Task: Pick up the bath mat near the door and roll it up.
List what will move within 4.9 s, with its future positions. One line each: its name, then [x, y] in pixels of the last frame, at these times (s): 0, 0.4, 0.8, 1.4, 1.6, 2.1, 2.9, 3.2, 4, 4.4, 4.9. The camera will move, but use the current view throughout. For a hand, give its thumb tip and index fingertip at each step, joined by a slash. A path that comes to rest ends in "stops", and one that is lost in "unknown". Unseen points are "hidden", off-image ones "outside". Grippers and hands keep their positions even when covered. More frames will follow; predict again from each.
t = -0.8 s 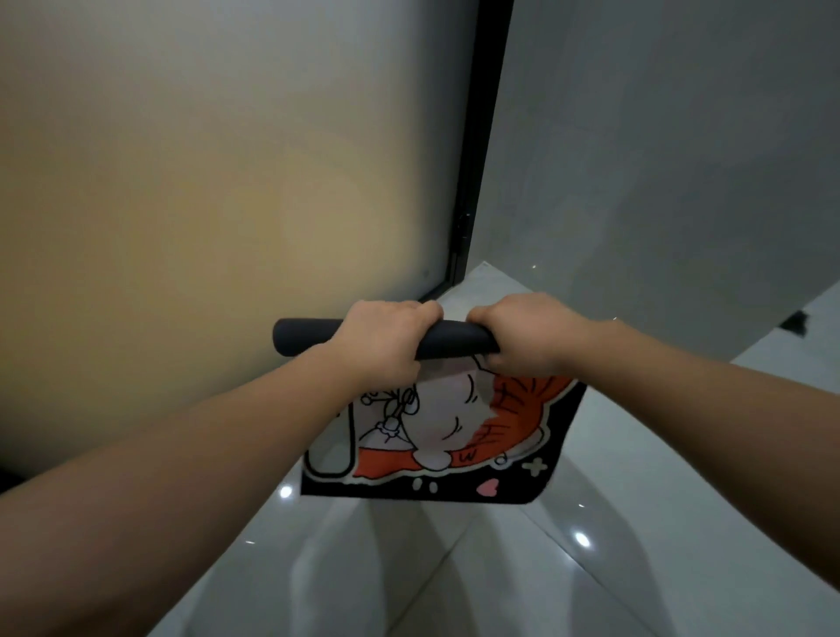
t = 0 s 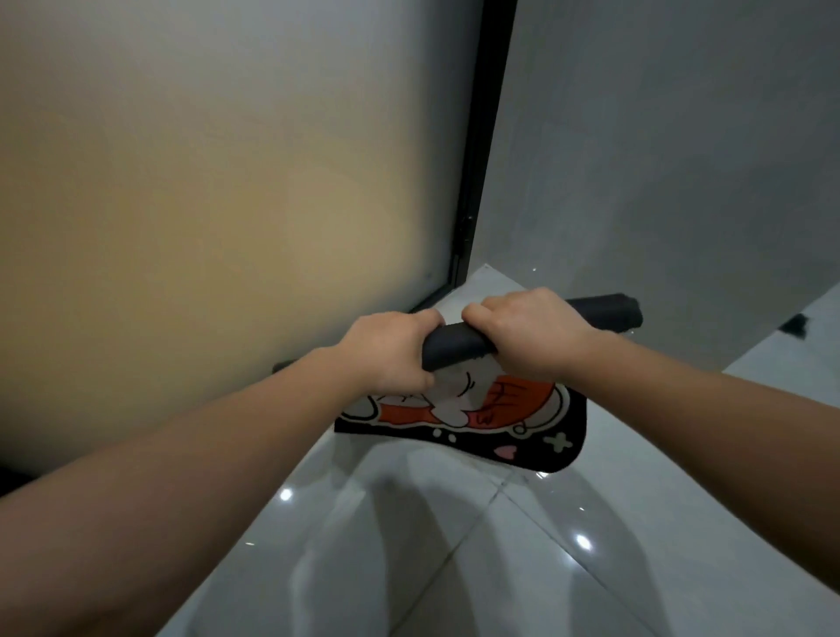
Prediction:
cartoon-print bath mat with dark backing: [454, 368] [445, 358] [455, 362] [451, 362] [451, 353] [448, 349] [436, 362] [445, 360] [442, 362] [402, 392] [311, 438]
left hand: [431, 371]/[441, 332] [429, 340]/[441, 314] [429, 387]/[434, 357] [437, 388]/[442, 351] [428, 362]/[436, 330] [436, 387]/[430, 352] [415, 366]/[428, 333] [430, 390]/[430, 351] [419, 373]/[428, 351] [384, 427]/[383, 389] [298, 478]/[294, 447]
right hand: [489, 337]/[472, 323] [484, 373]/[479, 351] [479, 343]/[470, 332] [477, 339]/[468, 328] [476, 369]/[464, 345] [481, 346]/[471, 329] [454, 395]/[445, 357] [456, 373]/[454, 340] [492, 388]/[479, 359] [450, 396]/[436, 373] [373, 434]/[355, 414]

